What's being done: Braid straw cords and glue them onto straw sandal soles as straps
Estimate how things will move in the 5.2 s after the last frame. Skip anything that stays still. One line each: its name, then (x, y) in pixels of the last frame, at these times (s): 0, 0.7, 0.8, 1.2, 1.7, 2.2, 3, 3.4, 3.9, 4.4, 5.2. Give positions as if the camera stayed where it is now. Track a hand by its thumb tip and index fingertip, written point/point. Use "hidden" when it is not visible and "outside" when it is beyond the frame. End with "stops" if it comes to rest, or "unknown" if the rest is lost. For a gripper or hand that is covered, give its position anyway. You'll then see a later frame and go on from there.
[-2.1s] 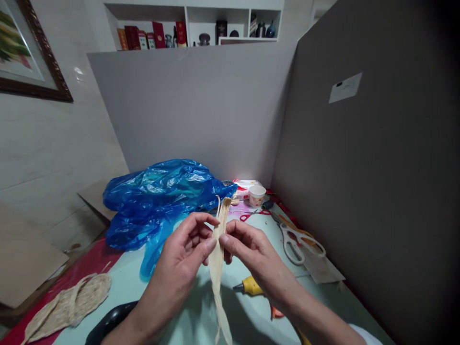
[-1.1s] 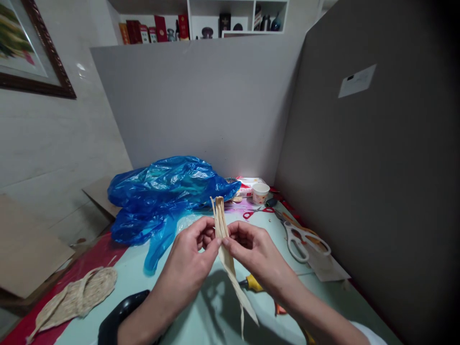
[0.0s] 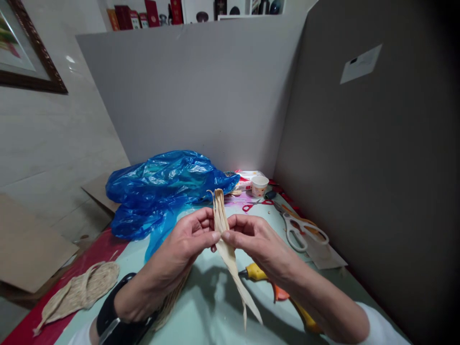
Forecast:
pale straw husk strip: (226, 251) (220, 245) (221, 247) (219, 248) (220, 249) (218, 244) (220, 252) (221, 246) (221, 249) (219, 220) (219, 215)
left hand: (227, 233)/(230, 219) (229, 227)/(231, 212) (228, 227)/(230, 216) (228, 227)/(229, 220) (222, 227)/(223, 237) (224, 230)/(227, 230) (218, 233)/(216, 246) (220, 227)/(218, 238) (219, 230)/(220, 243) (215, 220)/(219, 231) (204, 217)/(214, 226)
right hand: (221, 235)/(220, 239) (219, 231)/(224, 229) (222, 229)/(226, 230) (219, 229)/(225, 235) (221, 232)/(224, 234) (221, 232)/(224, 233) (222, 246)/(226, 241) (222, 232)/(226, 235) (223, 238)/(230, 235) (226, 220)/(229, 229) (223, 220)/(228, 218)

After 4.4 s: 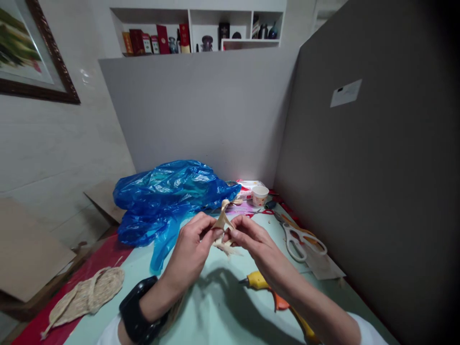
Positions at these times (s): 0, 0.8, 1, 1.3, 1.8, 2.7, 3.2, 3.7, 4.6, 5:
pale straw husk strip: (224, 228) (224, 223) (225, 228) (223, 236) (211, 219) (216, 220) (219, 224) (216, 222) (203, 236) (211, 252)
left hand: (219, 227)/(222, 238) (210, 224)/(219, 233) (208, 223)/(221, 225) (203, 224)/(219, 224) (217, 224)/(223, 221) (223, 223)/(226, 226) (222, 220)/(226, 227) (217, 215)/(214, 229) (204, 207)/(209, 221) (218, 218)/(222, 235)
right hand: (230, 228)/(233, 236) (228, 228)/(232, 226) (233, 237)/(228, 234) (238, 228)/(228, 231) (221, 235)/(221, 236) (221, 236)/(222, 243) (229, 237)/(228, 238) (240, 241)/(230, 238) (247, 217)/(238, 217) (229, 241)/(221, 254)

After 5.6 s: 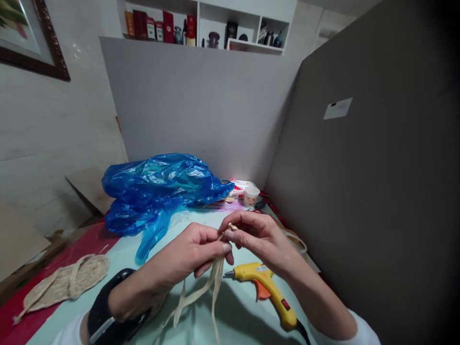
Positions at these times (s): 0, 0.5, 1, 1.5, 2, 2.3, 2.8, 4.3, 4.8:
pale straw husk strip: (218, 268) (223, 245) (229, 252) (230, 252) (253, 243) (236, 257) (220, 260) (194, 266) (220, 232)
left hand: (235, 243)/(234, 263) (225, 226)/(221, 238) (229, 236)/(238, 243) (217, 235)/(216, 231) (213, 214)/(212, 231) (210, 245)/(220, 221) (238, 236)/(230, 247) (225, 237)/(218, 251) (217, 232)/(218, 245)
right hand: (225, 233)/(223, 236) (238, 211)/(240, 218) (237, 224)/(239, 231) (238, 226)/(238, 230) (250, 207)/(248, 217) (237, 221)/(237, 227) (224, 233)/(228, 237) (229, 231)/(225, 239) (224, 227)/(225, 235)

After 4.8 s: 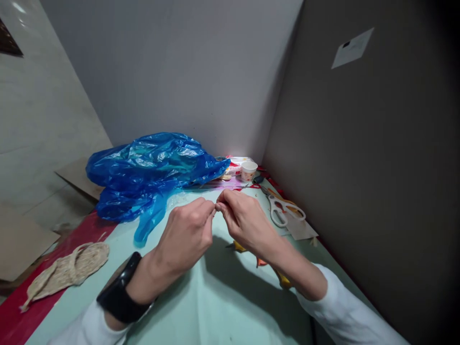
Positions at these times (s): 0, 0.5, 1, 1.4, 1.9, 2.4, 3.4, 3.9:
pale straw husk strip: (215, 209) (188, 248) (186, 242) (181, 245) (175, 249) (181, 248) (179, 229) (179, 221)
left hand: (211, 210)/(214, 222) (217, 215)/(210, 231) (217, 208)/(211, 225) (211, 214)/(213, 230) (211, 217)/(198, 227) (217, 205)/(213, 225) unknown
right hand: (219, 204)/(221, 212) (219, 209)/(224, 225) (223, 202)/(219, 212) (218, 209)/(229, 223) (224, 212)/(219, 228) (235, 188)/(227, 190) unknown

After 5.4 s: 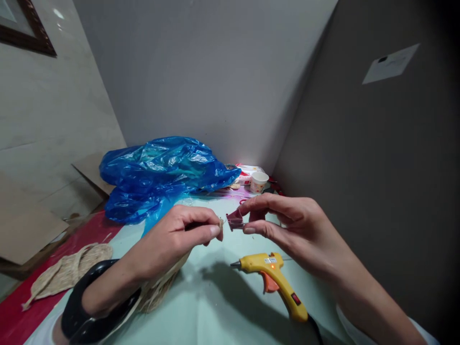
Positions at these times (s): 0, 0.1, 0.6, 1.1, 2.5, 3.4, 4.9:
pale straw husk strip: (180, 263) (179, 264) (219, 236) (223, 230) (224, 221) (222, 272) (227, 257)
pink binder clip: (235, 219) (232, 226) (229, 232) (237, 224) (232, 220) (238, 223) (234, 217)
left hand: (223, 228)/(222, 243) (223, 229)/(221, 244) (224, 237)/(220, 254) (221, 231)/(232, 241) (219, 225)/(224, 237) (241, 234)/(241, 241) (236, 239)/(243, 234)
right hand: (244, 227)/(239, 218) (242, 231)/(237, 221) (239, 236)/(233, 229) (246, 228)/(238, 221) (245, 227)/(234, 221) (250, 209)/(244, 203) (241, 234)/(234, 234)

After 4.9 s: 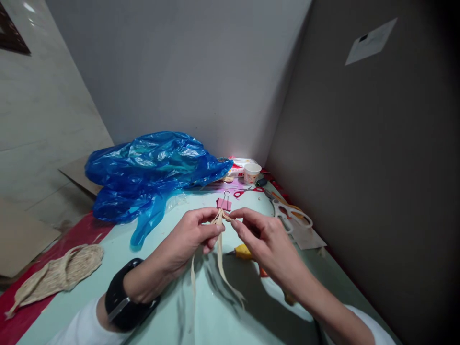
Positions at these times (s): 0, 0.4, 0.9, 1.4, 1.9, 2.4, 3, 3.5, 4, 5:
pale straw husk strip: (219, 244) (206, 242) (224, 250) (227, 227) (227, 252) (242, 235) (242, 261) (241, 257) (222, 246) (229, 265)
pink binder clip: (224, 204) (223, 204) (229, 207) (231, 210) (232, 211) (240, 204) (231, 209) (225, 209) (220, 208) (247, 220)
left hand: (228, 226)/(235, 222) (229, 217)/(233, 225) (234, 224)/(242, 224) (225, 229)/(236, 231) (225, 225)/(226, 233) (229, 227)/(231, 237) (232, 215)/(234, 220) (230, 214)/(229, 230) (226, 213)/(216, 229) (241, 230)/(236, 243)
right hand: (233, 221)/(226, 222) (225, 236)/(219, 237) (226, 225)/(222, 227) (229, 222)/(228, 239) (229, 221)/(233, 243) (235, 213)/(225, 222) (229, 221)/(228, 239) (228, 228)/(224, 231) (229, 227)/(230, 238) (235, 213)/(237, 209)

